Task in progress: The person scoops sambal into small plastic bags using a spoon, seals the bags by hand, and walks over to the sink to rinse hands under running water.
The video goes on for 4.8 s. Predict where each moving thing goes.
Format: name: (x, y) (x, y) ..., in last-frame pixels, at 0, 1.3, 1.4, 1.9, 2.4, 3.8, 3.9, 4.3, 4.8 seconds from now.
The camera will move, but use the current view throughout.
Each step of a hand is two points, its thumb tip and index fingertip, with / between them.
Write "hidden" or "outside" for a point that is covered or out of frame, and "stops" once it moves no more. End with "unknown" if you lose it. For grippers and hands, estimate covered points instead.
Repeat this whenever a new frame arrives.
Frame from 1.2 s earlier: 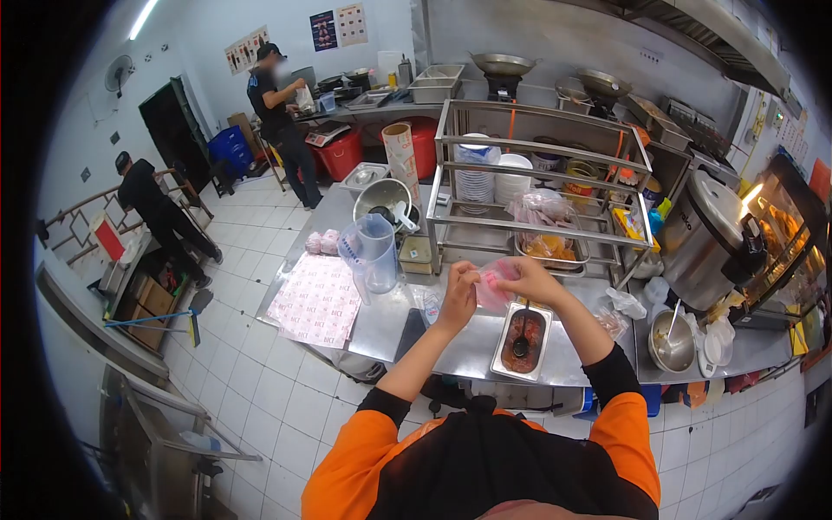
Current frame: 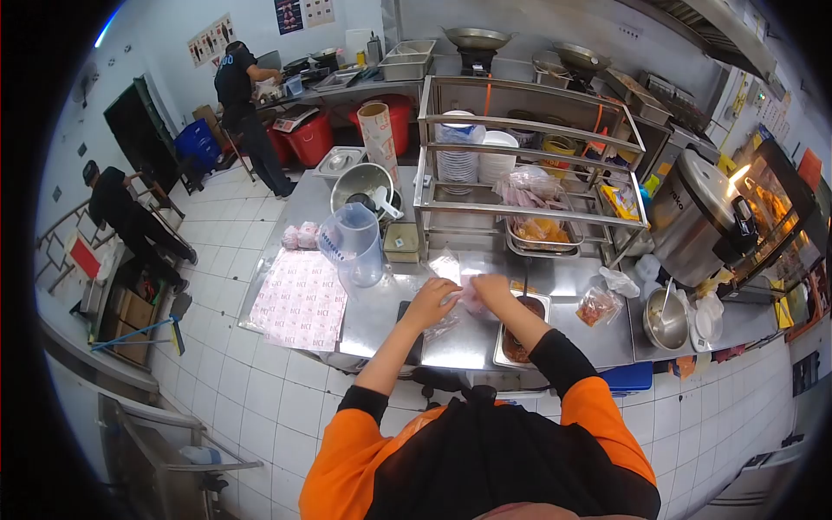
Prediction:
small clear plastic bag: hidden (440, 365) (379, 395) (259, 454) (265, 461) hidden hidden outside outside
left hand: (457, 299)/(459, 291) (416, 358)/(387, 323) (334, 374)/(337, 342) (264, 447)/(260, 405) (316, 425)/(310, 398) (283, 477)/(277, 455) (284, 491)/(258, 479) outside outside
right hand: (477, 285)/(477, 281) (460, 341)/(427, 307) (406, 396)/(371, 366) (252, 455)/(230, 459) (274, 457)/(255, 440) (303, 462)/(293, 458) (316, 494)/(307, 494) outside outside

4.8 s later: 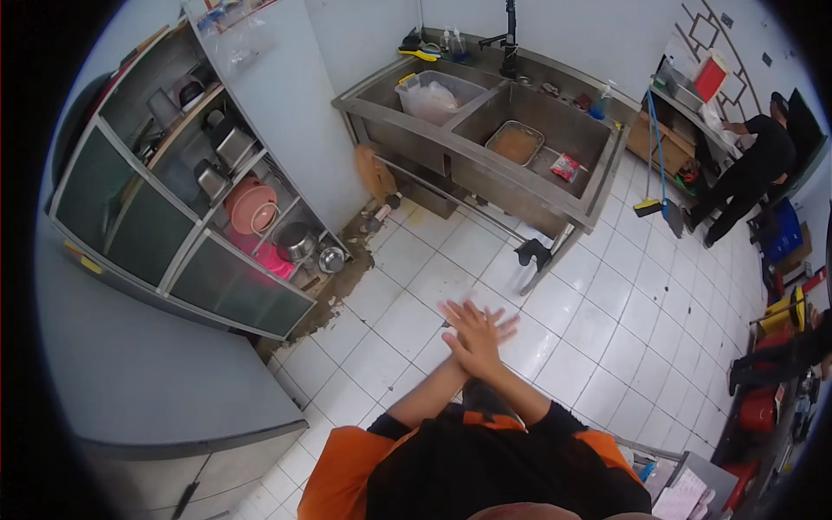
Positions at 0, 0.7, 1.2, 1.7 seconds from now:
small clear plastic bag: (407, 372) (372, 284) hidden hidden
left hand: (459, 315)/(482, 317) (356, 272)/(365, 271) (386, 267)/(393, 270) (409, 253)/(416, 263)
right hand: (460, 325)/(472, 304) (529, 107)/(516, 120) (523, 74)/(523, 72) (506, 74)/(500, 75)

